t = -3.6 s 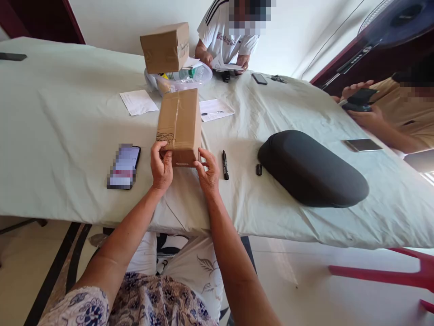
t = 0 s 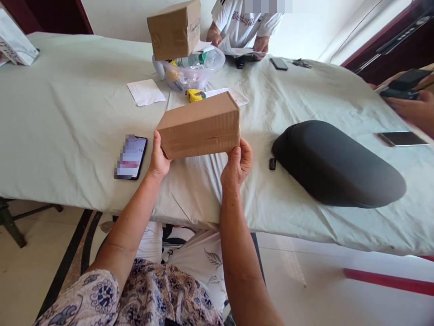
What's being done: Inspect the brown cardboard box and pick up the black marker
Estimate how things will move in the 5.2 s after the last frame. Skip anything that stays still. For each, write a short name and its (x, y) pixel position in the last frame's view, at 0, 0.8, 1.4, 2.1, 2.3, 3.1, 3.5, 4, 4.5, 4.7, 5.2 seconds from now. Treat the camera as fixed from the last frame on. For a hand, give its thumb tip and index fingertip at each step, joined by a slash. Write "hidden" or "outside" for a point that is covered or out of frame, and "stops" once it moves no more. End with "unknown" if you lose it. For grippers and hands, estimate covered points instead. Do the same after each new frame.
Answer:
brown cardboard box with black scribbles: (200, 127) (213, 126) (205, 133) (199, 127) (197, 123) (200, 121) (195, 119) (191, 122) (198, 111) (198, 105) (198, 111)
left hand: (154, 129)/(172, 128) (200, 157)/(173, 129) (169, 137)/(167, 134) (176, 147)/(163, 134) (178, 142)/(159, 129) (187, 146)/(161, 126) (182, 143)/(158, 125) (181, 138)/(152, 121) (195, 146)/(179, 129) (196, 147)/(183, 133) (184, 146)/(180, 140)
right hand: (237, 148)/(237, 139) (205, 152)/(251, 139) (243, 149)/(238, 149) (218, 160)/(216, 157) (221, 154)/(220, 150) (211, 149)/(225, 143) (212, 149)/(218, 148) (205, 152)/(205, 162) (203, 151)/(202, 160) (193, 151)/(200, 160) (225, 143)/(225, 147)

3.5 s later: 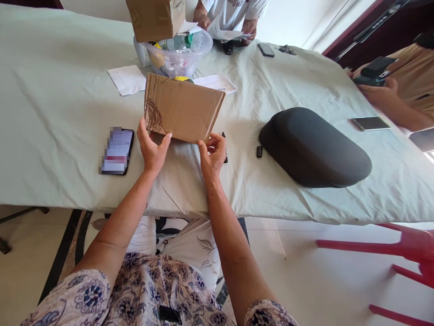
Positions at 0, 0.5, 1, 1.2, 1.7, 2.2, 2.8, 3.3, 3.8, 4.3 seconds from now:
brown cardboard box with black scribbles: (182, 109) (179, 112) (184, 99) (185, 93) (185, 100) (184, 101) (185, 117) (185, 112) (189, 109) (191, 112)
left hand: (170, 134)/(143, 116) (169, 129)/(136, 112) (183, 137)/(166, 120) (184, 138)/(170, 124) (173, 138)/(168, 132) (174, 137)/(171, 124) (185, 137)/(161, 127) (169, 131)/(161, 125) (174, 135)/(162, 118) (185, 143)/(161, 117)
right hand: (201, 139)/(207, 138) (194, 143)/(194, 153) (192, 141)/(191, 151) (182, 142)/(189, 151) (214, 133)/(214, 137) (212, 92)/(217, 91) (197, 135)/(206, 129) (201, 137)/(204, 129) (205, 134)/(208, 128) (186, 141)/(210, 128)

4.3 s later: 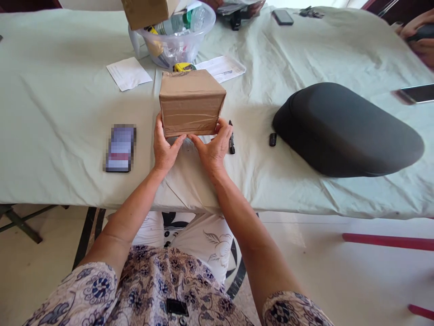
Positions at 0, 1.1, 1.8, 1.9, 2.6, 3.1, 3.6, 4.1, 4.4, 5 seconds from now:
brown cardboard box with black scribbles: (191, 102) (179, 113) (188, 106) (191, 110) (184, 121) (184, 97) (174, 91) (184, 80) (185, 83) (199, 96)
left hand: (186, 136)/(159, 111) (143, 119)/(151, 123) (150, 126)/(153, 120) (147, 125)/(154, 121) (128, 113)/(146, 119) (136, 114)/(152, 111) (134, 119)/(145, 114) (161, 135)/(154, 117) (168, 136)/(152, 111) (179, 134)/(165, 121)
right hand: (188, 134)/(214, 118) (195, 136)/(203, 145) (209, 128)/(221, 106) (217, 124)/(232, 103) (238, 115)/(221, 121) (207, 122)/(206, 110) (200, 130)/(196, 117) (216, 123)/(203, 110) (208, 130)/(201, 111) (203, 145)/(204, 125)

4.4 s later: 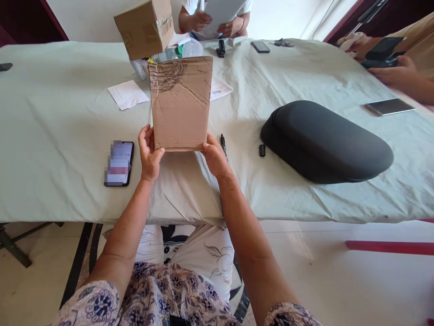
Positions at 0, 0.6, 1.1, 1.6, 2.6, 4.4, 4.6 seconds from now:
brown cardboard box with black scribbles: (180, 104) (193, 115) (193, 115) (182, 118) stops
left hand: (165, 151)/(151, 128) (176, 148)/(163, 137) (176, 147)/(160, 132) (179, 149)/(160, 134) (183, 153)/(163, 128) stops
right hand: (202, 144)/(195, 128) (198, 157)/(198, 139) (203, 150)/(209, 127) (196, 142)/(194, 138) (195, 142)/(219, 109) (206, 87)/(207, 109) (192, 92)/(207, 112)

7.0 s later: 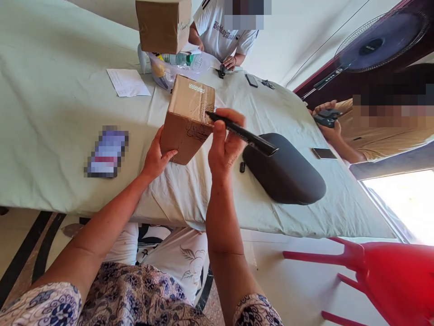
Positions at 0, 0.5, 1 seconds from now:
black marker: (242, 133) (251, 143) (212, 155)
left hand: (176, 151)/(164, 126) (175, 152)/(162, 127) (165, 154)/(156, 126)
right hand: (221, 123)/(214, 115) (242, 134)/(235, 128) (215, 157)/(209, 145)

